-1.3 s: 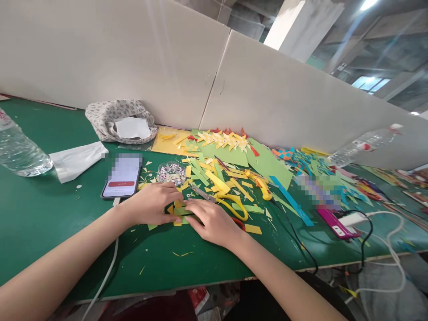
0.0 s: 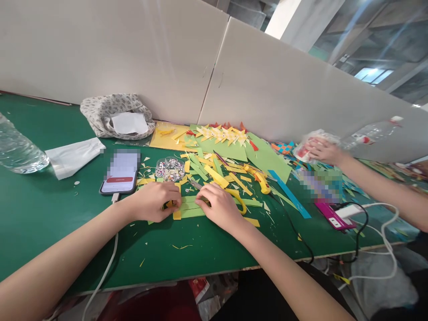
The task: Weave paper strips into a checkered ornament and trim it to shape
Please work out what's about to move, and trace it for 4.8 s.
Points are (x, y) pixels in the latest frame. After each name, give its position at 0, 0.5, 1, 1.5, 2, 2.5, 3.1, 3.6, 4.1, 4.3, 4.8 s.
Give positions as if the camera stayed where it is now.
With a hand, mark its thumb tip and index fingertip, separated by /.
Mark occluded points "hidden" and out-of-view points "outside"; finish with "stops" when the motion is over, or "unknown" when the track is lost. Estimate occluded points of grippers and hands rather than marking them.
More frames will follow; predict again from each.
green paper strip: (191, 202) (184, 201) (190, 199) (193, 198) (197, 198) (198, 198) (198, 198) (191, 198) (187, 196) (184, 197) (176, 200)
yellow paper strip: (177, 212) (177, 207) (176, 207) (177, 213) (177, 213) (177, 213) (177, 213) (176, 209) (175, 201) (175, 201) (175, 209)
yellow-handled scissors: (229, 197) (229, 197) (229, 197) (227, 191) (226, 186) (224, 181) (223, 176) (233, 192) stops
left hand: (173, 205)/(177, 209) (176, 206)/(181, 199) (177, 203)/(178, 203) (173, 205)/(177, 209) (175, 205)/(186, 207) (176, 206)/(190, 209) (176, 207)/(190, 209) (176, 206)/(182, 203) (175, 206)/(180, 193) (175, 206)/(183, 185) (176, 206)/(176, 195)
right hand: (195, 200)/(196, 202) (187, 210)/(183, 203) (202, 196)/(201, 198) (202, 204)/(207, 200) (209, 203)/(212, 202) (221, 187)/(223, 191) (225, 175)/(227, 171) (197, 197)/(204, 195) (190, 203)/(191, 198) (186, 212)/(181, 200) (186, 215)/(175, 200)

